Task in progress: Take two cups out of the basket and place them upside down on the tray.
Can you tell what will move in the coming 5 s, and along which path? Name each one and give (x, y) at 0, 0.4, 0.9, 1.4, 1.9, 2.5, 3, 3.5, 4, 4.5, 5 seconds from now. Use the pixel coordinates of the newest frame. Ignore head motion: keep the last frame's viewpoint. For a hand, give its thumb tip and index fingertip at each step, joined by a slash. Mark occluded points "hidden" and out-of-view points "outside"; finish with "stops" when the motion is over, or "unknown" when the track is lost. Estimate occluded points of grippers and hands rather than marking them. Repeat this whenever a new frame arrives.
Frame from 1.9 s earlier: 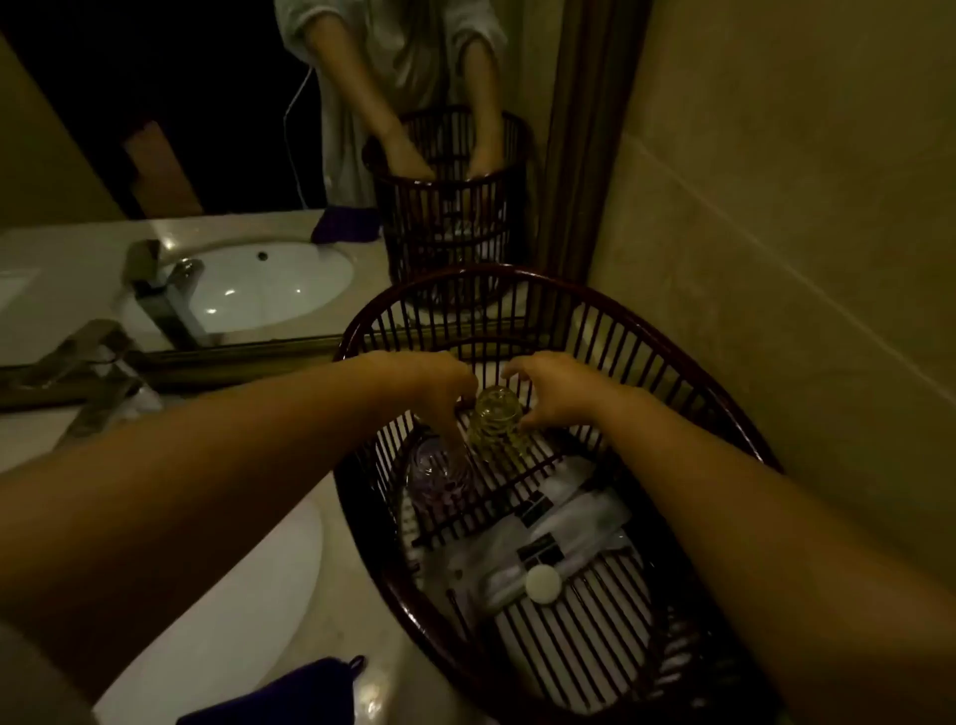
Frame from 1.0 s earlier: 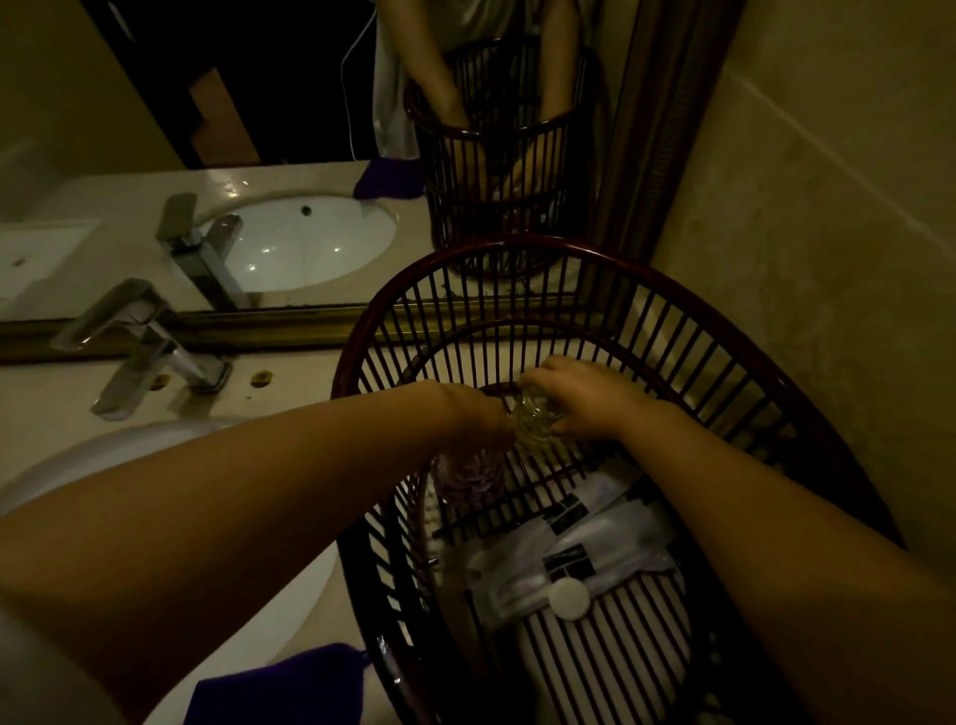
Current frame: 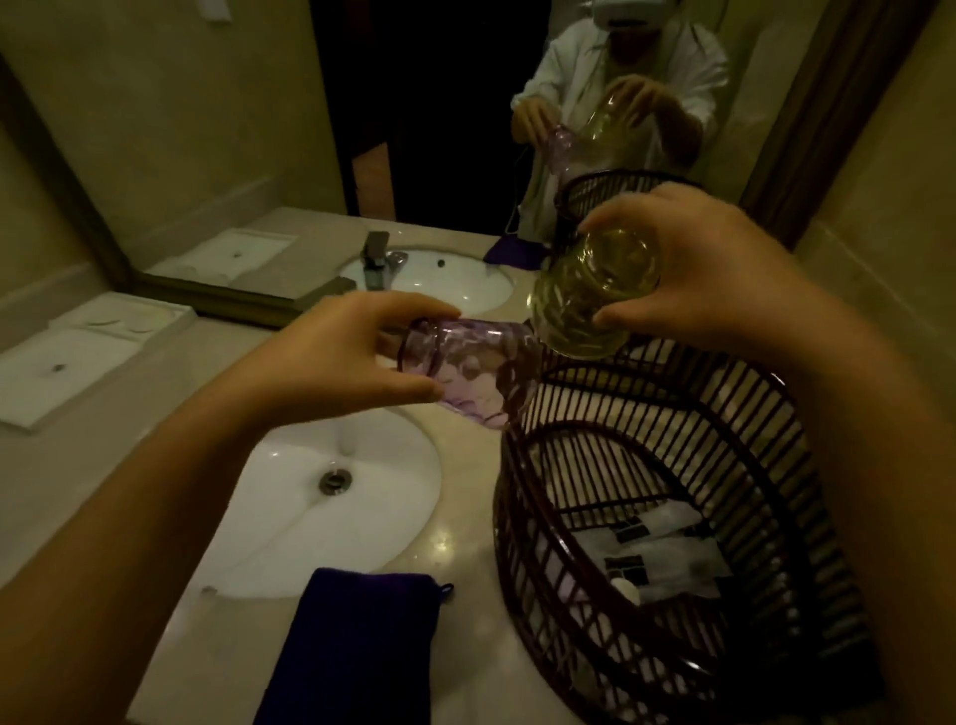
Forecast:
purple glass cup: (471, 369) (117, 487) outside outside outside outside (51, 277) (67, 284) stops
yellow glass cup: (592, 292) (241, 397) outside outside outside (68, 313) (134, 300) (147, 311) (148, 312) (158, 318) (160, 320)
left hand: (435, 396)/(459, 312) (94, 523)/(101, 423) outside outside outside outside (77, 285)/(78, 264) (94, 293)/(96, 273) (99, 293)/(100, 273) (102, 308)/(95, 291) (104, 310)/(97, 289)
right hand: (578, 320)/(563, 219) (214, 437)/(188, 322) outside outside outside (39, 314)/(67, 280) (113, 293)/(138, 266) (123, 302)/(151, 277) (122, 307)/(150, 277) (127, 319)/(161, 299) (128, 321)/(164, 300)

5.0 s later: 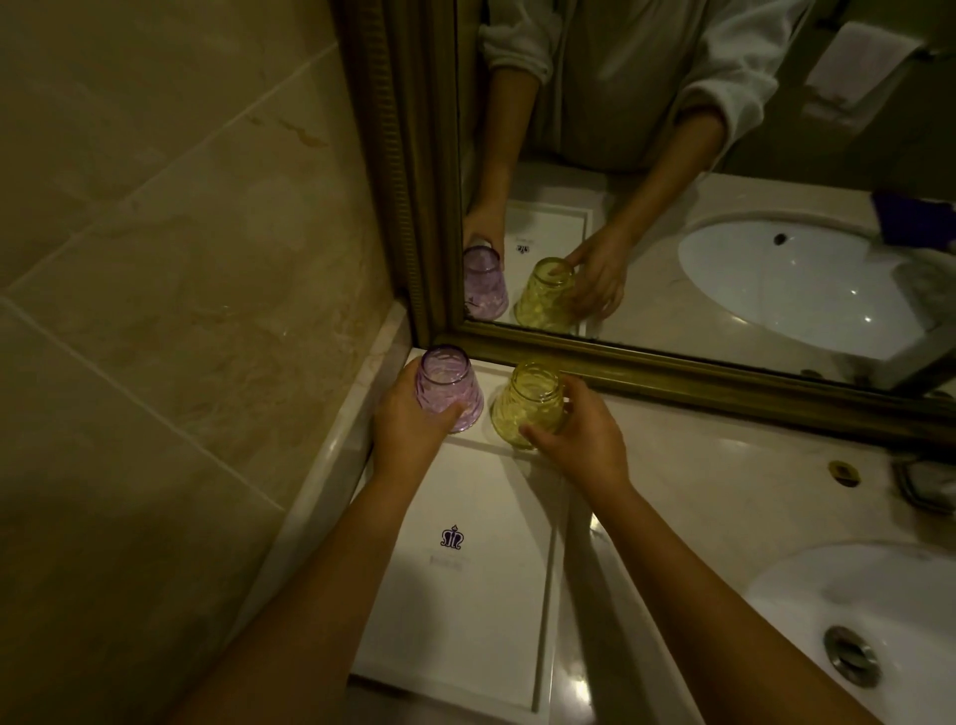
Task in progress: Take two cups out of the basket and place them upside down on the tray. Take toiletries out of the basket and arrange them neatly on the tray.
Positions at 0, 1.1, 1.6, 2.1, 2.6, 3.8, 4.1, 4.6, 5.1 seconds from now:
purple glass cup: (448, 389) (515, 643) hidden hidden hidden hidden hidden hidden hidden
left hand: (462, 406)/(424, 360) outside unknown
right hand: (519, 428)/(555, 380) outside unknown

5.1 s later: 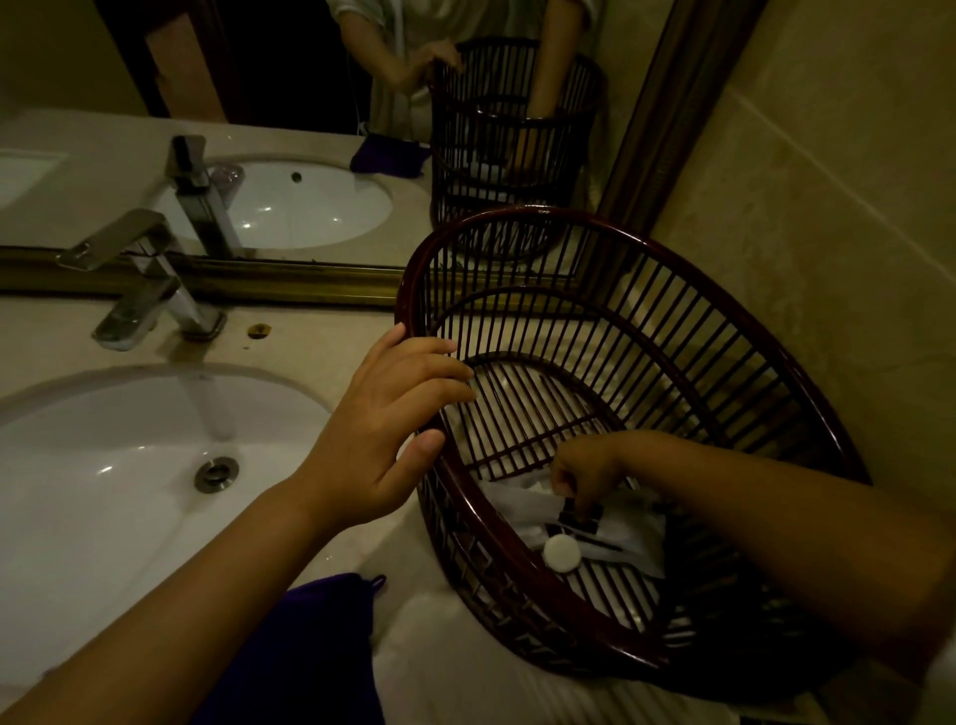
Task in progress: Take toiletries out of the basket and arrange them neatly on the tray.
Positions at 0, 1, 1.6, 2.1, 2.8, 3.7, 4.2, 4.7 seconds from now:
long white toothbrush packet: (577, 516) (500, 304) (400, 293) (404, 298) stops
long white toothbrush packet: (580, 532) (496, 289) (441, 337) (442, 311) (444, 313) (440, 316) stops
long white comb packet: hidden (561, 492) (561, 492) (529, 489) (573, 458) (587, 495) (587, 560) (593, 569)
small white sachet with black label: hidden (612, 532) (612, 532) (612, 532) (612, 532) (612, 532) (596, 593) (603, 605)
left hand: (450, 404)/(472, 393) (484, 319)/(491, 272) (398, 309)/(408, 281) (399, 313)/(408, 284) (399, 313)/(408, 288) stops
right hand: (577, 514)/(571, 500) (506, 303)/(517, 287) (551, 412)/(540, 406) (542, 486)/(524, 460) (552, 446)/(550, 446) (587, 486)/(578, 475) (563, 558)/(552, 554) (555, 559)/(556, 552)

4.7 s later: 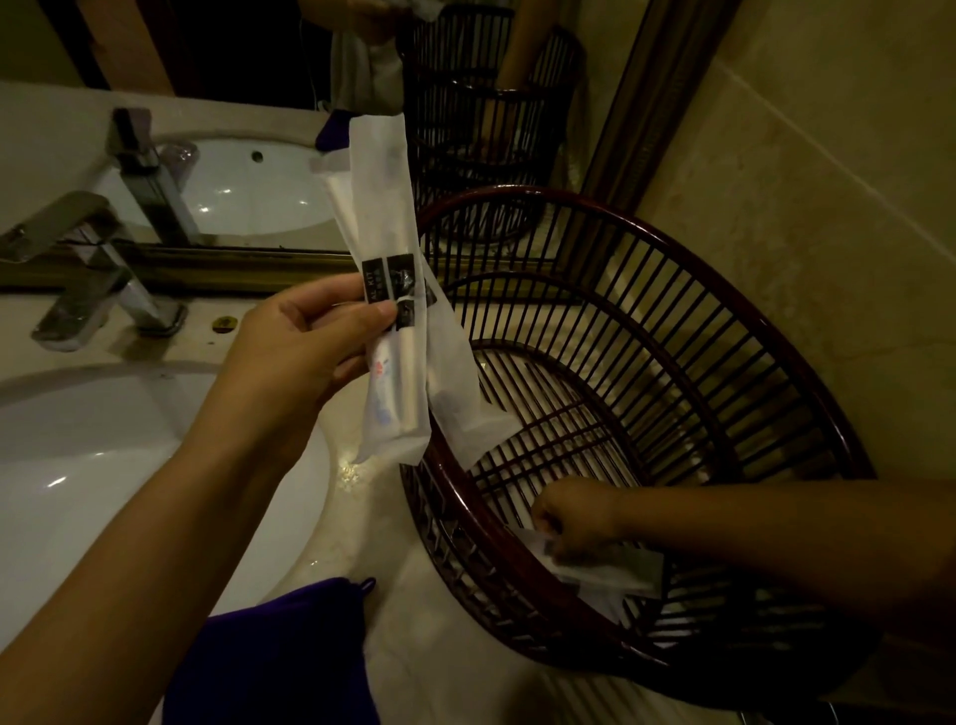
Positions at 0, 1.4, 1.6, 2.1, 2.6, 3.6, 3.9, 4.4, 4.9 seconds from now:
long white toothbrush packet: (390, 290) (138, 427) outside outside outside outside outside outside outside
long white comb packet: (590, 562) (281, 603) outside hidden hidden outside outside outside outside
small white sachet with black label: (597, 593) (228, 556) (8, 722) outside outside outside outside outside outside
left hand: (384, 309)/(396, 280) (132, 559)/(198, 499) outside outside outside outside outside outside outside
right hand: (549, 551)/(549, 544) (275, 475)/(303, 465) (19, 655)/(51, 637) outside outside outside outside outside outside

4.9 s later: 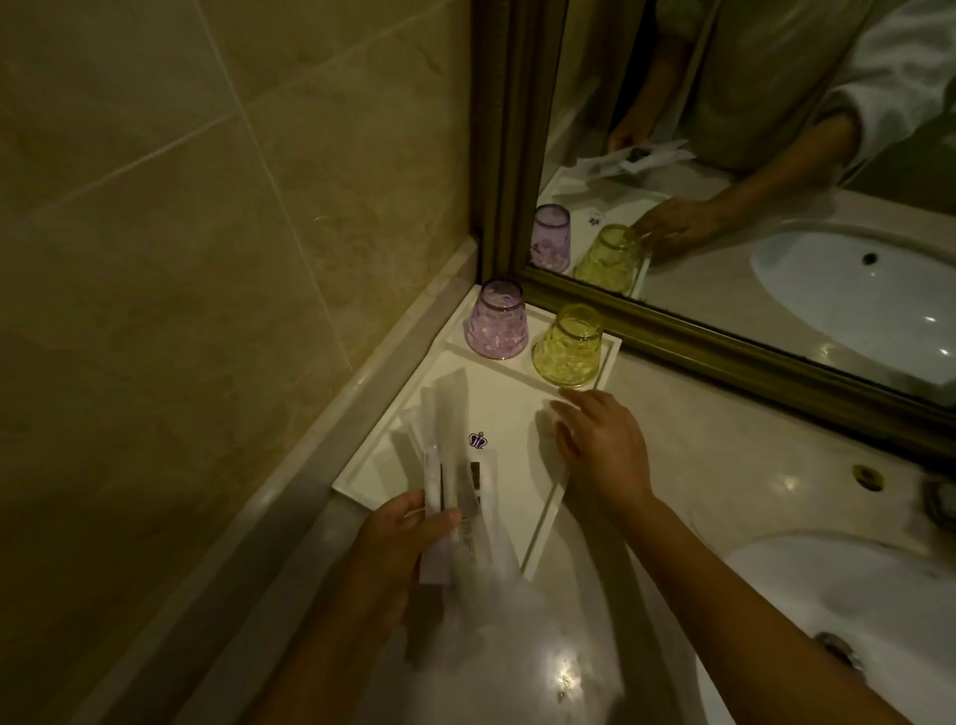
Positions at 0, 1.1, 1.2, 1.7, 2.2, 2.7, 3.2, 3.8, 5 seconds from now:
long white toothbrush packet: (435, 478) (401, 462) (389, 462) (377, 467) (370, 483) (364, 496) (414, 471) (407, 528) (416, 557)
long white toothbrush packet: hidden hidden hidden hidden hidden hidden hidden (431, 537) (444, 570)
long white comb packet: (460, 486) (520, 469) (522, 447) (481, 453) (433, 427) (405, 418) stops
small white sachet with black label: (476, 495) (425, 523) (415, 527) (403, 533) (391, 549) (386, 560) (449, 529) (536, 484) (501, 518)
left hand: (456, 510)/(459, 498) (419, 534)/(411, 508) (413, 536)/(404, 511) (398, 543)/(389, 519) (386, 562)/(375, 529) (380, 570)/(368, 540) (420, 525)/(424, 516) (406, 548)/(413, 527) (415, 578)/(414, 559)
right hand: (562, 431)/(559, 403) (524, 459)/(529, 461) (520, 445)/(524, 446) (473, 487)/(468, 431) (421, 478)/(436, 404) (387, 455)/(410, 396) (451, 537)/(455, 527) (542, 471)/(533, 453) (495, 533)/(501, 498)

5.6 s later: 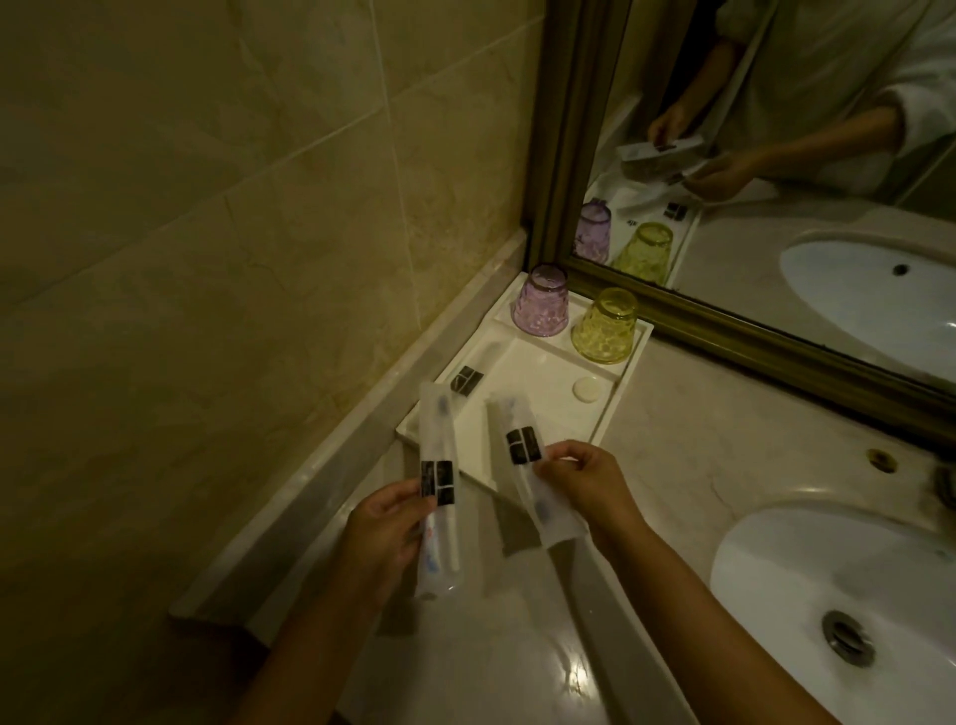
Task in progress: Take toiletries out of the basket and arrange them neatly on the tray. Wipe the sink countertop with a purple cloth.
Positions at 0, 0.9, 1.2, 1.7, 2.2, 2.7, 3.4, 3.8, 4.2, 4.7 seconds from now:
long white toothbrush packet: (438, 483) (430, 477) (426, 475) (483, 450) (517, 392) (513, 409) stops
long white toothbrush packet: (524, 447) (504, 393) (486, 387) stops
left hand: (432, 500)/(437, 485) (424, 497)/(424, 480) (418, 494)/(420, 478) (478, 474)/(482, 464) (475, 454)/(481, 407) (486, 483)/(491, 428) (484, 492)/(492, 433) (567, 525)/(572, 476) outside/(784, 721) outside
right hand: (537, 461)/(536, 461) (480, 435)/(511, 379) (462, 428)/(493, 375) (497, 441)/(496, 439) (525, 392)/(532, 392) (509, 411)/(531, 378) (509, 423)/(529, 384) (628, 549)/(646, 509) outside outside

